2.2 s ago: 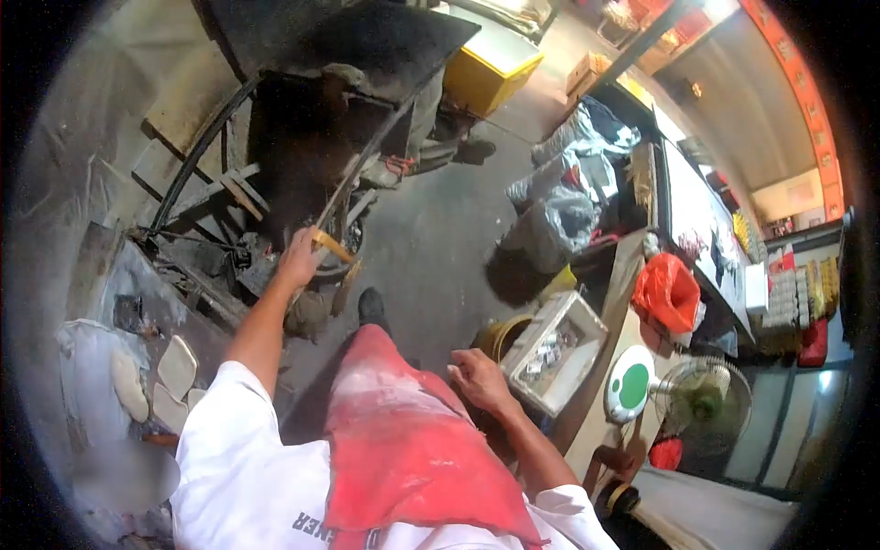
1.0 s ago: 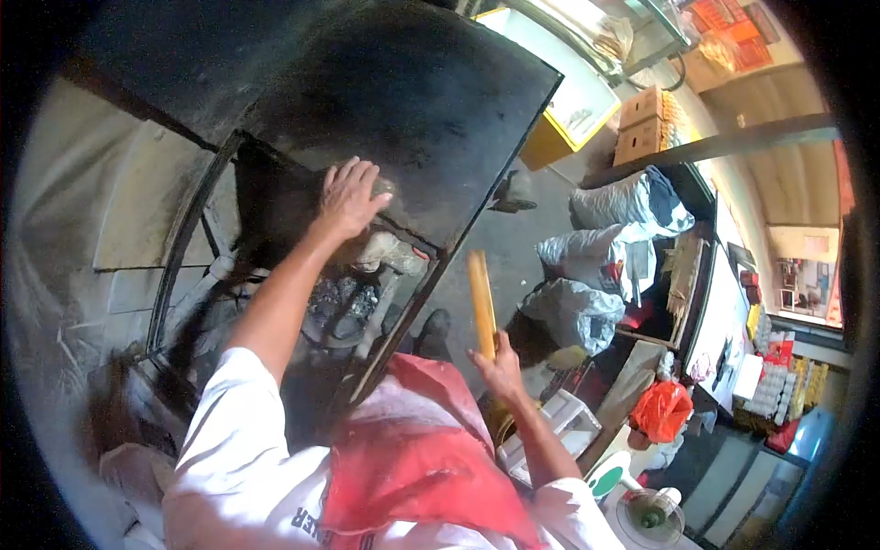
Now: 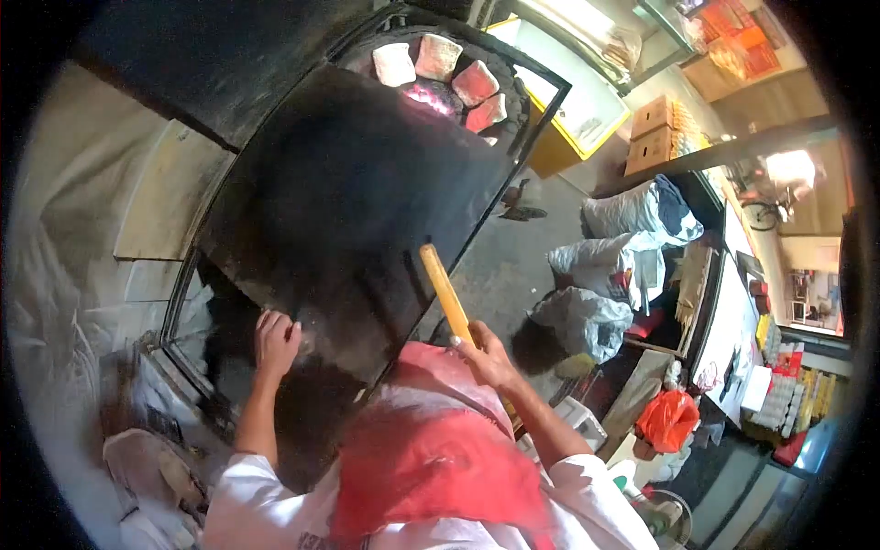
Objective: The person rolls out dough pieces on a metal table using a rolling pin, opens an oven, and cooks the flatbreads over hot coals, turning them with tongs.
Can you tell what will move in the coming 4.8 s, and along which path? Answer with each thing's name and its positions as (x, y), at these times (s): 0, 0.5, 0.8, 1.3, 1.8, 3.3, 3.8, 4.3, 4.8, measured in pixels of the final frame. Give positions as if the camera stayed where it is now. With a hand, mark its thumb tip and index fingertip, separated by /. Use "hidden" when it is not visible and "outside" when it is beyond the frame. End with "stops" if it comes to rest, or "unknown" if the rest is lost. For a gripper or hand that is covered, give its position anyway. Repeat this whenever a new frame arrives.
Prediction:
wooden tongs: (448, 300) (446, 303) (518, 287) (499, 229) (512, 136) (463, 143) (417, 104) (371, 103) (356, 99)
black metal oven cover plate: (351, 220) (315, 274) (308, 289) (284, 293) stops
flatbread with browned spots: hidden (466, 152) (466, 152) (466, 152) (466, 152) (466, 152) (366, 109) (348, 103) (334, 104)
left hand: (296, 322)/(286, 331) (255, 377)/(247, 392) (251, 405)/(251, 415) (396, 431)/(396, 431) (407, 411)/(409, 405) (441, 398)/(445, 396) (441, 396)/(439, 393) (452, 398)/(457, 396) (453, 395)/(456, 393)
right hand: (455, 339)/(462, 326) (467, 342)/(474, 324) (533, 326)/(538, 306) (526, 263)/(535, 236) (549, 141)/(533, 114) (499, 150)/(478, 146) (451, 124)/(442, 124) (413, 114)/(375, 99) (397, 109)/(347, 95)

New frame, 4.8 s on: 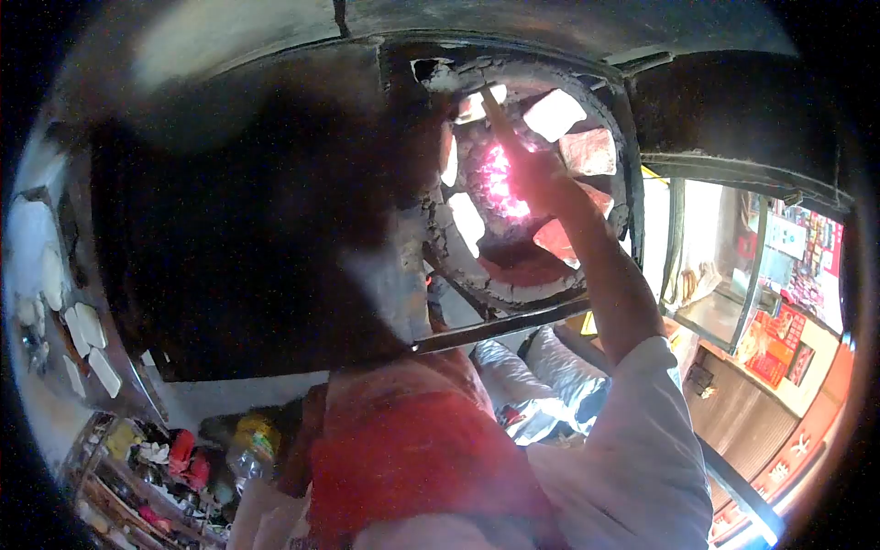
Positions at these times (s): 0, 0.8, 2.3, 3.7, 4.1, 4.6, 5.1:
wooden tongs: (503, 131) (528, 257) (532, 362) (515, 282) (597, 293) (597, 277) (592, 262)
flatbread with browned spots: (480, 103) (508, 136) (492, 107) (479, 104) stops
rectangular flatbread: (466, 221) (466, 221) (466, 221) (488, 251) stops
left hand: (322, 399)/(326, 397) (357, 356)/(356, 343) (469, 118)/(490, 102) (377, 379)/(378, 361) (381, 388)/(381, 367) (376, 373)/(378, 358) (369, 373)/(371, 358)
right hand: (521, 180)/(503, 120) (529, 306)/(528, 295) (517, 397)/(532, 380) (539, 306)/(539, 295) (591, 318)/(600, 302) (607, 316)/(616, 314) (599, 280)/(613, 294)

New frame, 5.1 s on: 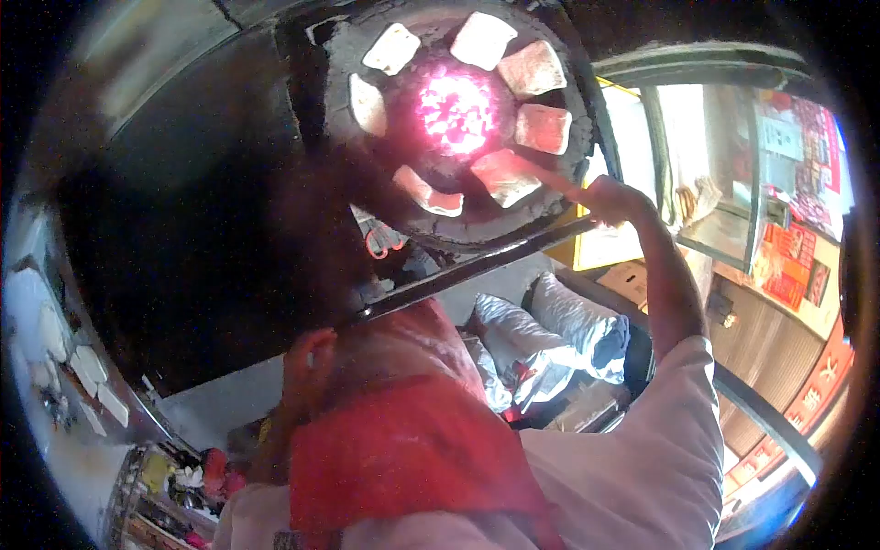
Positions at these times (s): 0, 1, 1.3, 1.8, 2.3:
wooden tongs: (555, 181) (552, 228) (558, 213) (553, 197) (599, 219)
left hand: (326, 347)/(328, 331) (323, 347)/(324, 330) (325, 346)/(328, 331) (336, 349)/(337, 334) (265, 335)/(263, 320)
right hand: (567, 200)/(589, 215) (564, 279)/(572, 274) (588, 229)/(591, 206) (581, 220)/(573, 195) (602, 243)/(625, 212)

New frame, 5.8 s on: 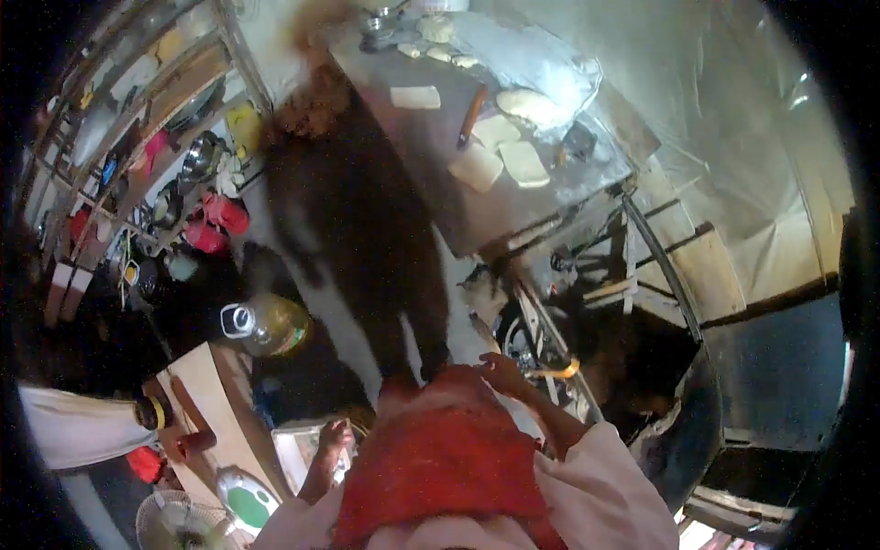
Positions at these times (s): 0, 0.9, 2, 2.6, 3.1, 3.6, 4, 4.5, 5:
wooden rolling pin: (472, 114) (472, 114) (457, 126) (427, 141) (397, 106) (415, 98) (412, 116) (397, 152) (397, 159)
flat rectangular dough piece: (415, 98) (415, 98) (418, 106) (413, 105) (414, 94) (416, 102) (413, 114) (428, 102) (471, 173)
left hand: (334, 418)/(342, 421) (265, 264)/(271, 263) (398, 94)/(411, 89) (418, 85)/(418, 86) (398, 67)/(403, 69) (424, 93)/(446, 82) (408, 88)/(416, 83) (432, 83)/(439, 87) (499, 147)/(510, 154)
right hand: (474, 369)/(480, 359) (420, 166)/(430, 158) (430, 144)/(451, 142) (388, 152)/(404, 154) (377, 130)/(393, 123) (412, 111)/(435, 110) (385, 133)/(397, 135) (371, 173)/(384, 179) (369, 183)/(394, 185)

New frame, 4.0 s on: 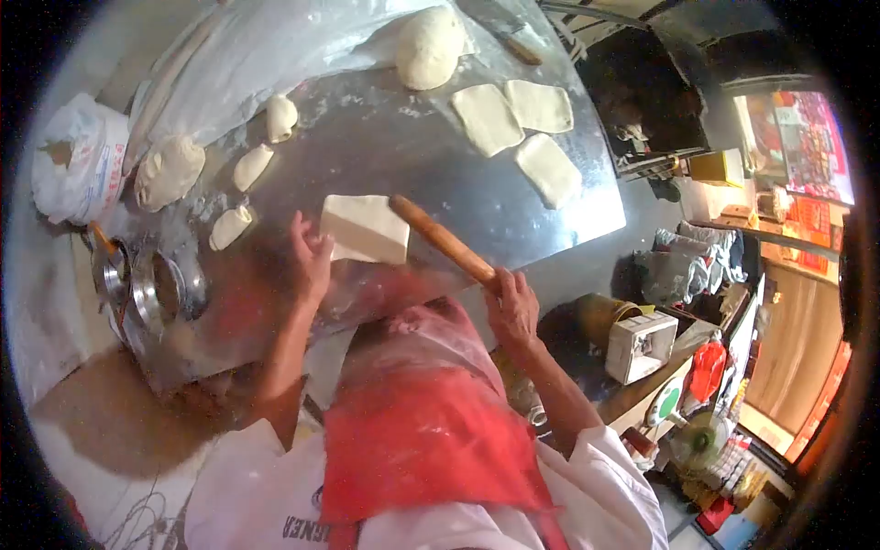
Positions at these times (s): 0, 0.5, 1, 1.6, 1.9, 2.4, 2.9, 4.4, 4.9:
wooden rolling pin: (444, 242) (519, 269) (539, 266) (418, 189) (420, 182) (443, 166) (456, 160) (450, 181) (385, 211)
flat rectangular dough piece: (364, 228) (445, 213) (546, 181) (542, 172) stops
small folded dough piece: (280, 117) (280, 117) (280, 117) (280, 116) (302, 109) (353, 100) (363, 109) (391, 243) (380, 236)
left hand: (328, 236)/(301, 217) (449, 205)/(445, 190) (560, 140)/(550, 126) (276, 125)/(261, 115) (286, 103)/(285, 93) (350, 100)/(346, 76) (363, 120)/(361, 83) (388, 199)/(366, 170) (345, 206)/(329, 177)
right hand: (488, 290)/(497, 272) (538, 309)/(541, 292) (548, 310)/(551, 280) (464, 226)/(476, 200) (464, 226)/(478, 198) (481, 215)/(498, 193) (485, 213)/(504, 192) (496, 220)/(502, 197) (433, 226)/(434, 183)

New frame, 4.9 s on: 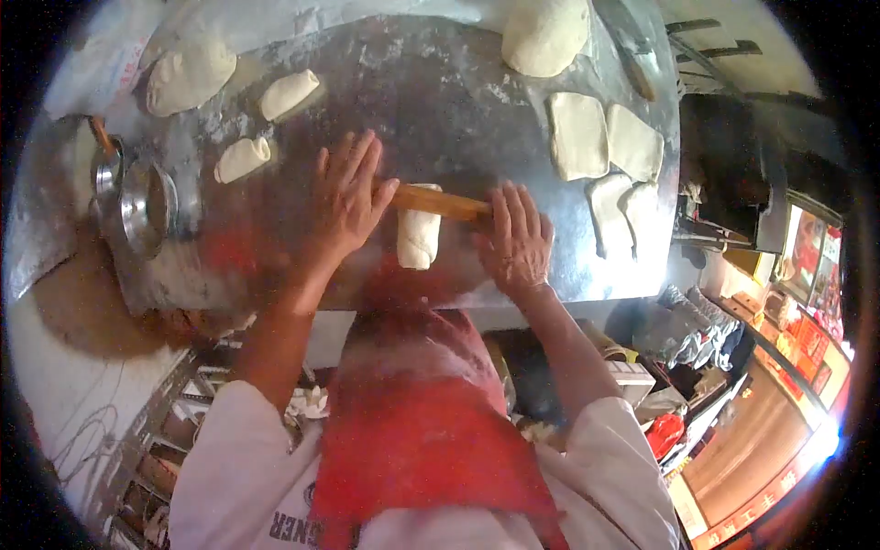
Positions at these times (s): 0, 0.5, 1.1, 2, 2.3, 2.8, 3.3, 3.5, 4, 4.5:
wooden rolling pin: (435, 202) (428, 170) (433, 277) (452, 96) (452, 96) (452, 96) (465, 104) (514, 181) (509, 186) (522, 168)
small folded dough piece: (418, 227) (419, 226) (427, 248) (433, 231) (431, 231) (438, 246) (468, 251) hidden hidden hidden
left hand: (388, 178)/(380, 137) (399, 130)/(390, 86) (403, 257)/(379, 204) (404, 220)/(396, 208) (417, 175)/(414, 151) (418, 242)/(430, 230) (452, 214)/(449, 182) (476, 222)/(476, 173) (479, 221)/(475, 171) (481, 216)/(461, 156)
right hand: (479, 232)/(499, 189) (479, 198)/(500, 148) (468, 292)/(473, 260) (437, 235)/(455, 230) (431, 231)/(452, 221) (439, 226)/(455, 218) (504, 179)/(512, 147) (549, 245)/(567, 221) (546, 243)/(564, 220) (550, 229)/(568, 203)

